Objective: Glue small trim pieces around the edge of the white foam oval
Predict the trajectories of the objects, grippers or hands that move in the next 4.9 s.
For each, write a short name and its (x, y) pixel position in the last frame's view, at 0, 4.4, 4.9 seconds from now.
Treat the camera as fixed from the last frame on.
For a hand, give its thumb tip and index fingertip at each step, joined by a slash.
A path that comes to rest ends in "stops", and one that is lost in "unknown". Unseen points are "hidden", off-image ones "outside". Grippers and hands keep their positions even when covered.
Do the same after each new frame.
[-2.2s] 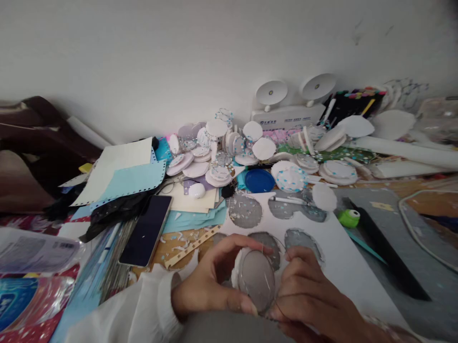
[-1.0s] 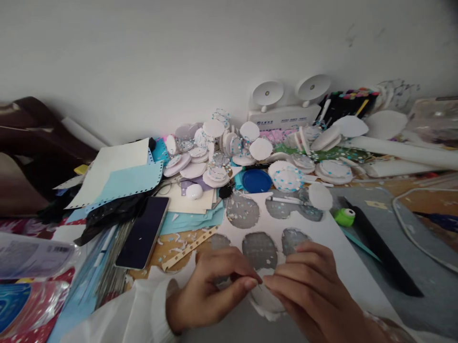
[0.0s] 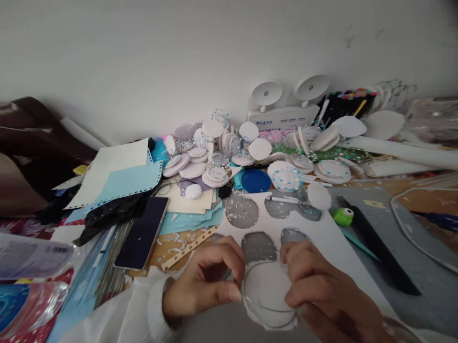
white foam sheet with oval cutouts: (297, 243) hidden (102, 193)

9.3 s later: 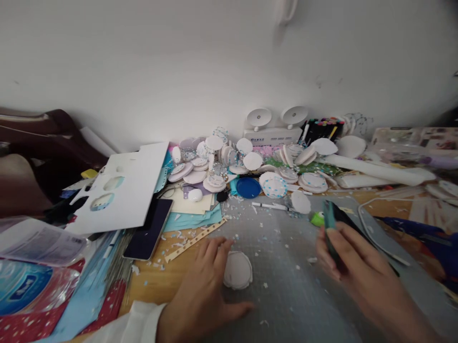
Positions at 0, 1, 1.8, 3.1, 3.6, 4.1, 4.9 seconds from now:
white foam oval with wire loop: (237, 270) (235, 262) (241, 267) (230, 280) (227, 277) (222, 260) (230, 237)
teal tweezers: (331, 229) (289, 227) (301, 226) (268, 233) (265, 232) (269, 230) (292, 233)
left hand: (247, 306)/(237, 244) (237, 290)/(231, 237) (238, 300)/(236, 243) (220, 275)/(232, 247) (219, 283)/(232, 250) (216, 279)/(231, 229) (240, 252)/(238, 236)
right hand: (324, 229)/(317, 244) (286, 226)/(273, 227) (286, 220)/(289, 222) (255, 233)/(256, 234) (252, 234)/(250, 236) (255, 228)/(255, 231) (279, 231)/(285, 233)

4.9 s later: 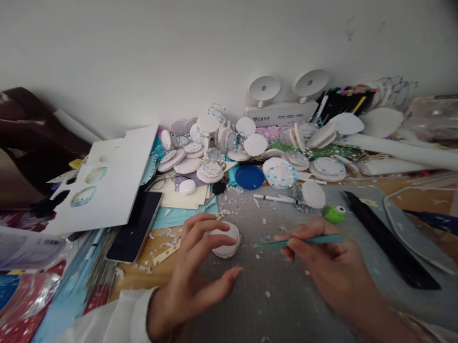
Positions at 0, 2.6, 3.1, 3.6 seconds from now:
teal tweezers: (304, 241) (224, 336) (226, 338) (228, 341)
blue hot glue gun: (438, 219) (438, 219) outside outside
small white flower trim piece: hidden (237, 269) (242, 273) (247, 277)
left hand: (236, 264)/(233, 244) (245, 299)/(230, 329) (250, 306)/(231, 331) (252, 308)/(229, 327)

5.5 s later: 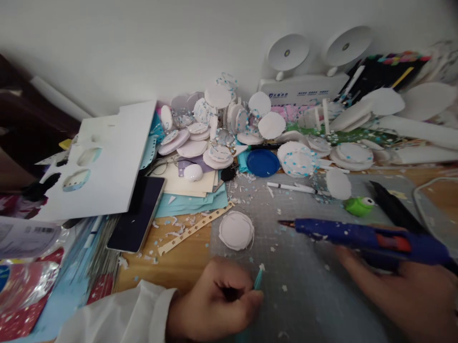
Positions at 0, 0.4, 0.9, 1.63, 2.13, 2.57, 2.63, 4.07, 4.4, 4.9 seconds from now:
white foam oval with wire loop: (236, 231) (236, 231) (236, 231) (236, 231) (249, 249) (253, 267) (253, 267) (246, 271) (246, 273) (246, 276)
teal tweezers: (256, 286) (252, 309) (254, 323) (344, 284) (365, 281) (354, 292) (353, 292) hidden hidden hidden
blue hot glue gun: (372, 242) (383, 238) (374, 240) stops
small white flower trim piece: (262, 267) (259, 264) (252, 258) (272, 237) (285, 259) (273, 287) (273, 288) hidden hidden hidden
left hand: (268, 298)/(226, 310) (275, 298)/(237, 321) (268, 291)/(259, 326) (243, 261)/(248, 215) (245, 275)/(240, 217) (265, 318)/(247, 227) (267, 321)/(246, 227) (270, 330)/(242, 230) (267, 336)/(239, 229) outside/(238, 230)
right hand: (338, 245)/(355, 238) (361, 237)/(383, 252) (326, 340)/outside (307, 260)/(324, 284) (344, 261)/(357, 277) (328, 275)/(340, 290) (325, 276)/(339, 292) unknown

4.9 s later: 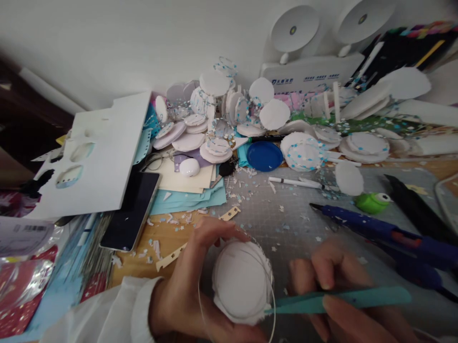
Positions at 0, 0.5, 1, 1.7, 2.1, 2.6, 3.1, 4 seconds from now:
white foam oval with wire loop: (242, 282) (240, 284) (240, 285) (241, 279) (223, 257) (217, 233) (240, 253) (244, 255)
teal tweezers: hidden (335, 302) (316, 284) (325, 283) (348, 253) (303, 265) (381, 256) (341, 304)
small blue flower trim piece: hidden hidden hidden hidden hidden hidden (284, 231) (254, 282)
left hand: outside/(234, 232) outside/(232, 227) outside/(236, 231) outside/(229, 223) (242, 300)/(211, 207) (233, 254)/(203, 195) (248, 286)/(240, 216) (259, 290)/(260, 284)

